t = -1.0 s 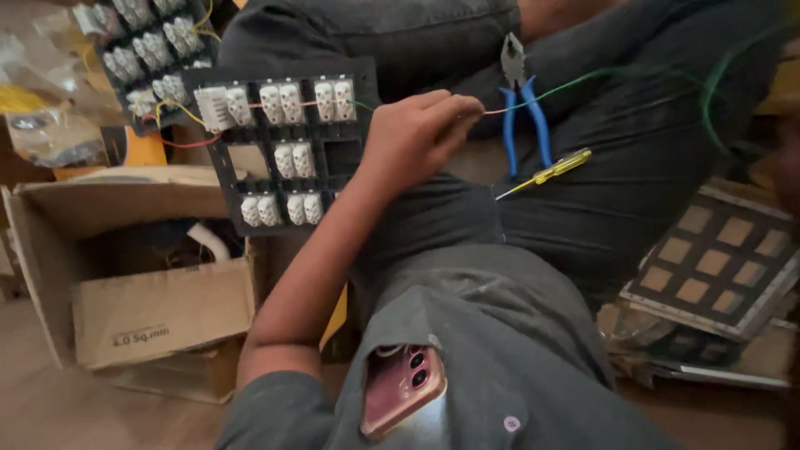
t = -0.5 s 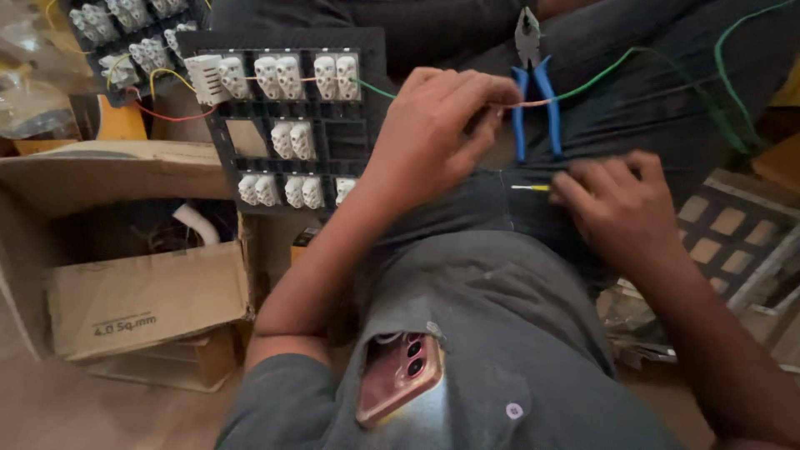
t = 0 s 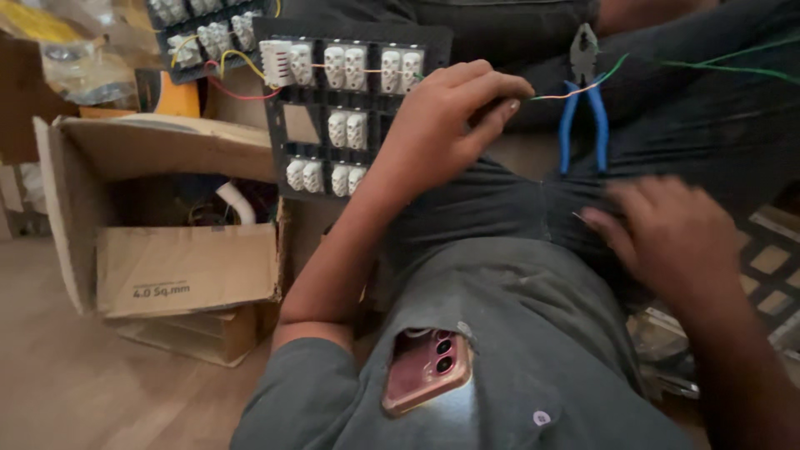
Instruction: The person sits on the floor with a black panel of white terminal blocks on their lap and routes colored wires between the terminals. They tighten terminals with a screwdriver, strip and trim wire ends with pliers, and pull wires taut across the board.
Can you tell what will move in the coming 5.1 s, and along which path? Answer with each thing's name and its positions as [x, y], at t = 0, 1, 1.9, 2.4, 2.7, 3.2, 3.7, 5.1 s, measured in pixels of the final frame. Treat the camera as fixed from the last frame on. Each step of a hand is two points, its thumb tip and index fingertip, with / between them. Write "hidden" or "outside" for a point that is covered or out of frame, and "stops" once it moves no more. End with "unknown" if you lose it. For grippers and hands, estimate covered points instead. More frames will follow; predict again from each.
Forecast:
blue-handled pliers: [584, 90] [616, 129] [618, 118] [616, 119] [614, 117] [612, 118] outside [591, 145]
yellow tester screwdriver: [614, 217] [673, 245] stops
long green wire: [550, 96] [634, 81] [608, 53] [608, 52] [609, 50] [608, 51] [477, 49] [566, 91]
left hand: [514, 108]/[525, 89] [611, 93]/[617, 75] [600, 75]/[592, 72] [597, 75]/[595, 69] [597, 75]/[599, 67] [596, 73]/[599, 63] [479, 57]/[477, 62] [552, 117]/[551, 113]
right hand: [590, 218]/[617, 196] [591, 161]/[585, 143] [591, 136]/[637, 88] [590, 137]/[639, 87] [581, 141]/[619, 89] [578, 145]/[605, 97] [736, 195]/[743, 153] [570, 168]/[591, 120]

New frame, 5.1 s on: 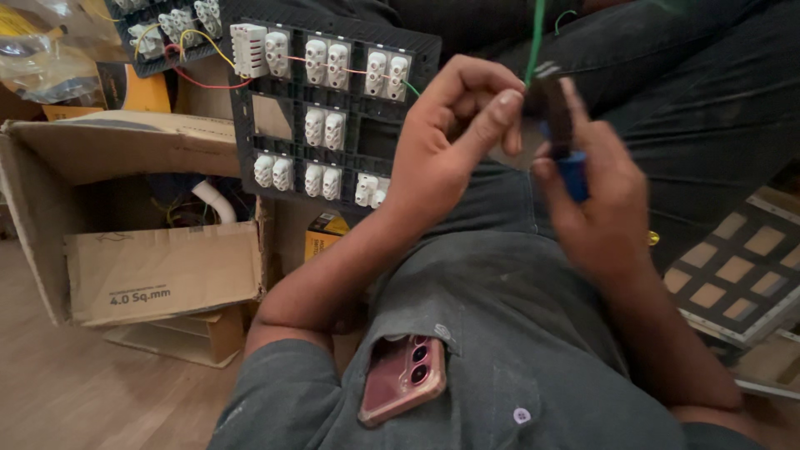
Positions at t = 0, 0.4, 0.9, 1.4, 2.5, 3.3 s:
blue-handled pliers: [561, 135] [576, 112] [598, 140] [589, 143] [574, 162] [564, 138]
long green wire: [529, 80] [535, 131] [549, 124] [542, 131] [542, 134] [528, 123]
left hand: [514, 108]/[515, 103] [515, 140]/[517, 126] [534, 133]/[530, 119] [526, 145]/[525, 139] [529, 149]/[526, 145] [543, 146]/[502, 159]
right hand: [542, 159]/[562, 107] [550, 148]/[556, 114] [534, 162]/[538, 165] [531, 161]/[537, 147] [549, 152]/[571, 134] [535, 153]/[541, 150]

